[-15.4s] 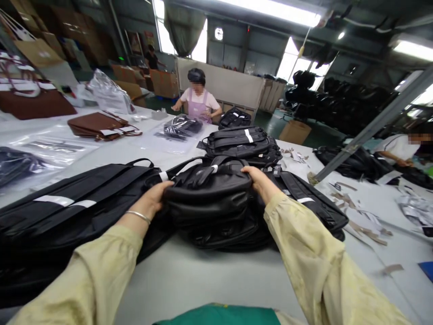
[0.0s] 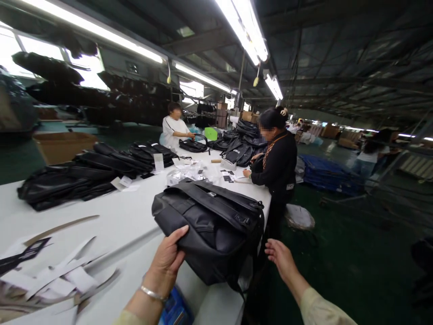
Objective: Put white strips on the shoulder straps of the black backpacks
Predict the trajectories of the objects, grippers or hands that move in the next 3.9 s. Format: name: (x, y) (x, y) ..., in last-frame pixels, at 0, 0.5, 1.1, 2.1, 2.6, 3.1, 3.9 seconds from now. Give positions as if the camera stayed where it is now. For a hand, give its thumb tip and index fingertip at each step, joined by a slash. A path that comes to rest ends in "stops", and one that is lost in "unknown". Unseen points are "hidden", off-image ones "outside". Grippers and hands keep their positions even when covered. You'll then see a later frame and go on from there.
black backpack with hang tags: (208, 227) outside hidden hidden hidden outside outside
right hand: (271, 241)/(269, 241) outside/(146, 305) outside outside outside outside outside

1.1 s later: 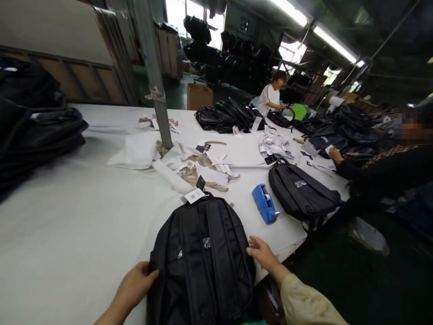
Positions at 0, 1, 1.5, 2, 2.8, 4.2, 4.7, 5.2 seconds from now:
black backpack with hang tags: (202, 264) (199, 239) (199, 235) (198, 239) (200, 246) (200, 238) (224, 232) (221, 258)
left hand: (158, 267)/(153, 267) (195, 204)/(194, 204) (196, 203)/(199, 201) unknown
right hand: (247, 250)/(247, 239) (208, 202)/(215, 202) (203, 203)/(200, 202) (215, 198)/(219, 202) (219, 212)/(216, 200) (231, 241)/(229, 221) (254, 270)/(249, 257) (246, 287)/(249, 271)

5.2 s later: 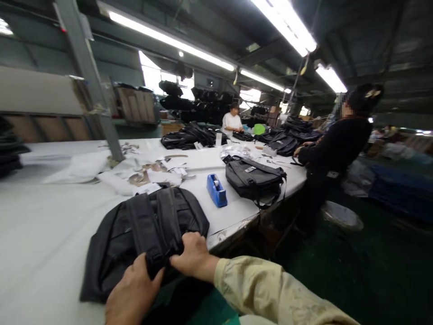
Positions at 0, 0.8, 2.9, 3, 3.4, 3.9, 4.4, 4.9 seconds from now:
black backpack with hang tags: (145, 237) (152, 238) (146, 230) (147, 226) (127, 258) (157, 248) (162, 246) (138, 250)
left hand: (159, 265)/(146, 258) (102, 292)/(93, 270) (177, 189)/(187, 189) (175, 187)/(187, 186) (168, 181)/(185, 181) (164, 171)/(179, 172) (163, 174)/(176, 173) (168, 186)/(186, 185)
right hand: (170, 259)/(180, 247) (209, 228)/(208, 212) (185, 211)/(187, 203) unknown

